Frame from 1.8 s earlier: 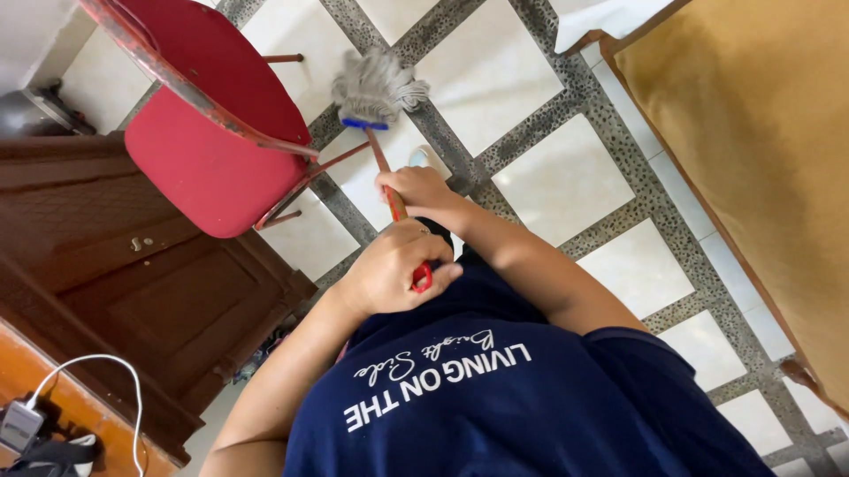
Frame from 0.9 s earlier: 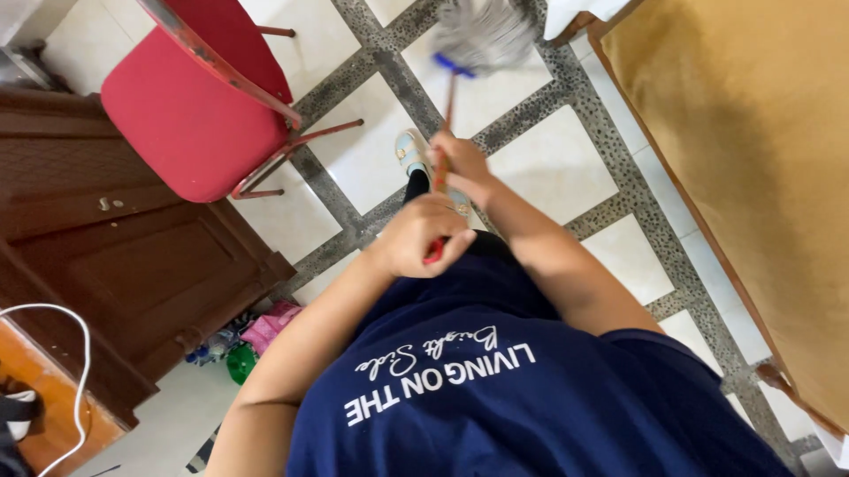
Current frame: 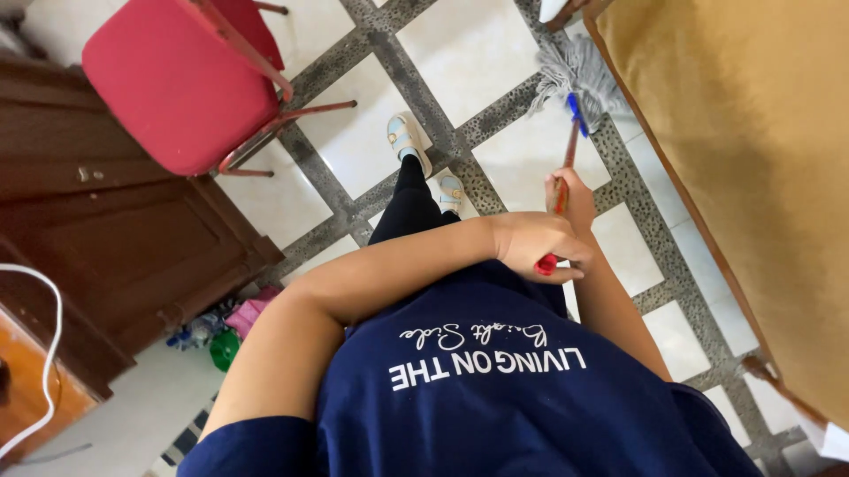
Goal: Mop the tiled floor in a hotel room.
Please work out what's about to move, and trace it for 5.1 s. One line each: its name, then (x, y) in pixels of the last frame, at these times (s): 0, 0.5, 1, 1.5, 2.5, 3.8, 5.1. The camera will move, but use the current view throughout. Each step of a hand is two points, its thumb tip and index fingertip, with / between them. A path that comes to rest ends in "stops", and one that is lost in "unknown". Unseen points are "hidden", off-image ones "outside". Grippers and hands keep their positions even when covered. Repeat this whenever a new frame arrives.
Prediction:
string mop with red and yellow handle: (569, 162) (390, 125) (414, 101) (417, 102) (408, 108) (302, 215) (115, 262)
left hand: (574, 280)/(573, 273) (493, 223)/(484, 215) (478, 171)/(476, 114) (492, 137)/(496, 129) (464, 144)/(466, 133) (385, 225)/(377, 210) (221, 227)/(214, 232)
right hand: (544, 175)/(553, 176) (397, 153)/(402, 145) (575, 153)/(585, 147) (624, 145)/(603, 159) (485, 202)/(484, 206) (380, 286)/(383, 304) (202, 346)/(208, 338)

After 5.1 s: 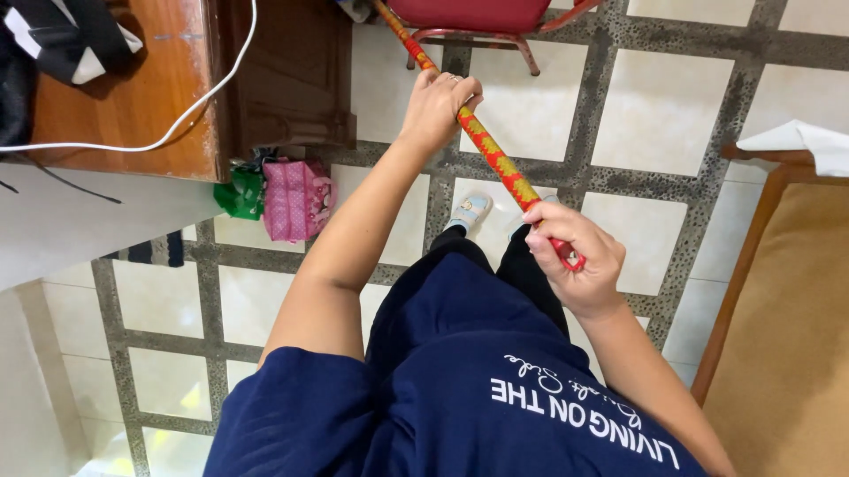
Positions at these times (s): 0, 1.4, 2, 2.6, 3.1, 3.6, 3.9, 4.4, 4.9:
string mop with red and yellow handle: (419, 57) (543, 186) (644, 181) (656, 174) (632, 202) (671, 263) (619, 228) (635, 310) (636, 370)
left hand: (476, 101)/(470, 101) (566, 265)/(540, 259) (617, 302)/(595, 283) (648, 297)/(623, 281) (615, 342)/(599, 306) (602, 352)/(596, 329) (594, 338)/(585, 316) (582, 431)/(577, 406) (579, 459)/(571, 437)
right hand: (531, 233)/(541, 230) (506, 222)/(502, 168) (570, 192)/(578, 199) (577, 177)/(580, 189) (550, 198)/(553, 206) (606, 251)/(615, 250) (536, 203)/(541, 214) (561, 278)/(561, 290) (577, 327)/(579, 332)

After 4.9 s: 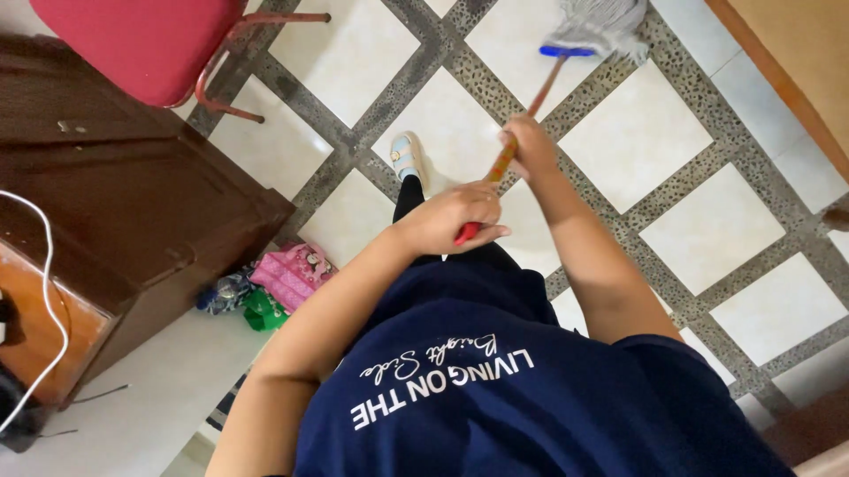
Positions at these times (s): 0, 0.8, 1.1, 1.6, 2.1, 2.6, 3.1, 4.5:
string mop with red and yellow handle: (533, 110) (529, 166) (537, 172) (361, 251) (415, 242) (377, 301) (336, 383) (363, 404)
left hand: (507, 236)/(476, 227) (530, 307)/(503, 299) (549, 303)/(521, 293) (443, 380)/(417, 379) (454, 399)/(433, 378) (425, 442)/(409, 433) outside outside
right hand: (499, 137)/(505, 138) (503, 184)/(512, 184) (517, 190)/(526, 183) (374, 270)/(385, 264) (430, 249)/(444, 249) (401, 288)/(405, 287) (368, 375)/(372, 365) (385, 395)/(391, 385)

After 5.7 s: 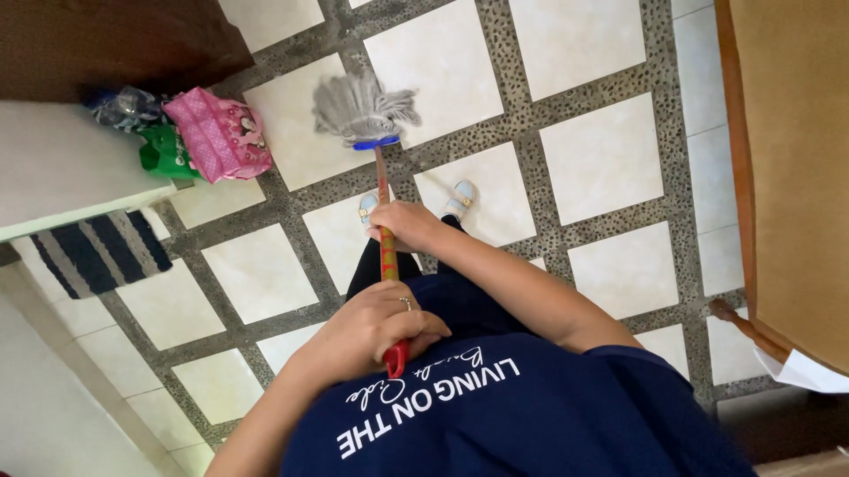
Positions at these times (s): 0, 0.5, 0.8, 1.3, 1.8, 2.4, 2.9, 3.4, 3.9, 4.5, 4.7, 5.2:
string mop with red and yellow handle: (383, 195) (580, 114) (564, 131) (459, 205) (537, 186) (311, 292) (368, 294) (285, 346) (327, 352) (364, 340) (396, 346) (623, 286)
left hand: (434, 345)/(440, 331) (538, 254)/(554, 249) (527, 262)/(542, 258) (463, 354)/(451, 339) (523, 318)/(506, 307) (364, 461)/(339, 435) (400, 444)/(398, 424) outside/(325, 468) outside (372, 476)/outside outside (613, 418)/(615, 413)
right hand: (371, 231)/(384, 229) (543, 148)/(551, 149) (519, 159)/(529, 162) (415, 234)/(434, 236) (512, 195)/(524, 202) (327, 295)/(340, 290) (387, 298)/(392, 294) (309, 339)/(321, 336) (344, 344)/(353, 344) (358, 324)/(373, 330) (383, 348)/(399, 344) (581, 281)/(591, 284)

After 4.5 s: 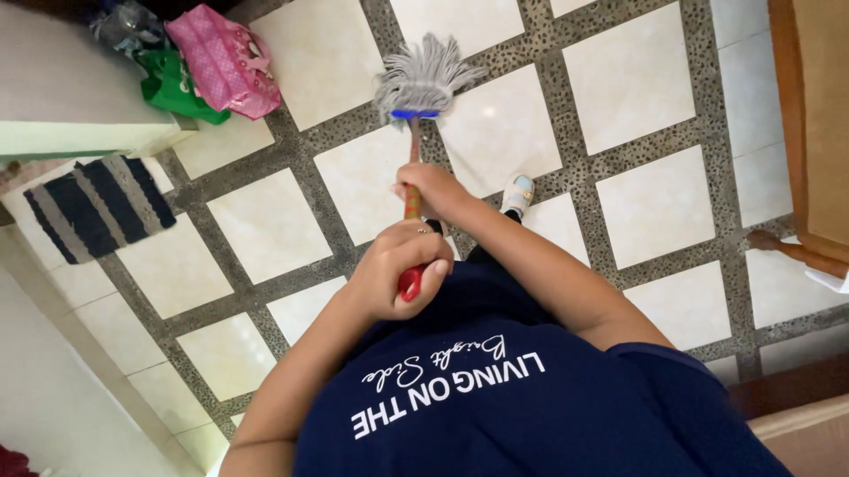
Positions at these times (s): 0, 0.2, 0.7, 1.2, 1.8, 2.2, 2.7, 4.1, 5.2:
string mop with red and yellow handle: (414, 156) (450, 167) (700, 106) (669, 122) (681, 134) (718, 139) (538, 227) (431, 322) (490, 336)
left hand: (444, 263)/(442, 269) (510, 281)/(505, 276) (709, 238)/(711, 230) (697, 235)/(688, 239) (676, 270)/(672, 270) (705, 249)/(696, 248) (609, 380)/(593, 375) (535, 460)/(512, 450) (577, 472)/(560, 463)
right hand: (396, 184)/(413, 190) (424, 211)/(442, 207) (638, 141)/(650, 140) (588, 151)/(601, 154) (607, 173)/(616, 178) (654, 160)/(667, 164) (495, 253)/(507, 252) (424, 332)/(434, 324) (461, 344)/(473, 341)

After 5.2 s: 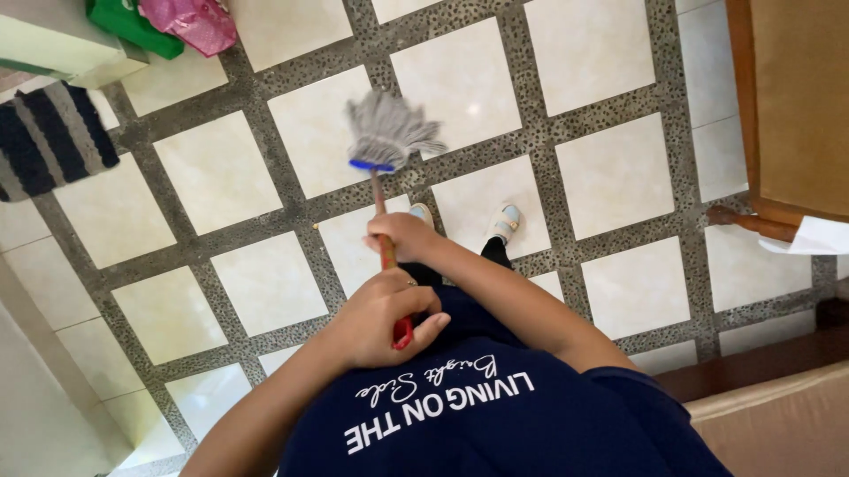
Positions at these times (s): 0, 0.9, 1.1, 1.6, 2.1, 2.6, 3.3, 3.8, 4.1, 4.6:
string mop with red and yellow handle: (381, 208) (660, 152) (625, 158) (462, 213) (635, 190) (686, 188) (708, 249) (720, 294) (659, 244) (702, 349)
left hand: (441, 324)/(427, 319) (652, 277)/(630, 271) (650, 283)/(622, 285) (580, 301)/(559, 311) (692, 349)/(660, 338) (706, 320)/(680, 310) (698, 382)/(686, 357) (684, 395)/(672, 380) (635, 388)/(631, 377) (642, 445)/(641, 431)
right hand: (366, 242)/(380, 241) (602, 175)/(613, 179) (570, 184)/(580, 188) (437, 254)/(448, 248) (580, 219)/(588, 221) (610, 203)/(614, 211) (618, 256)/(622, 261) (651, 274)/(650, 286) (583, 233)/(587, 246) (645, 325)/(643, 338)

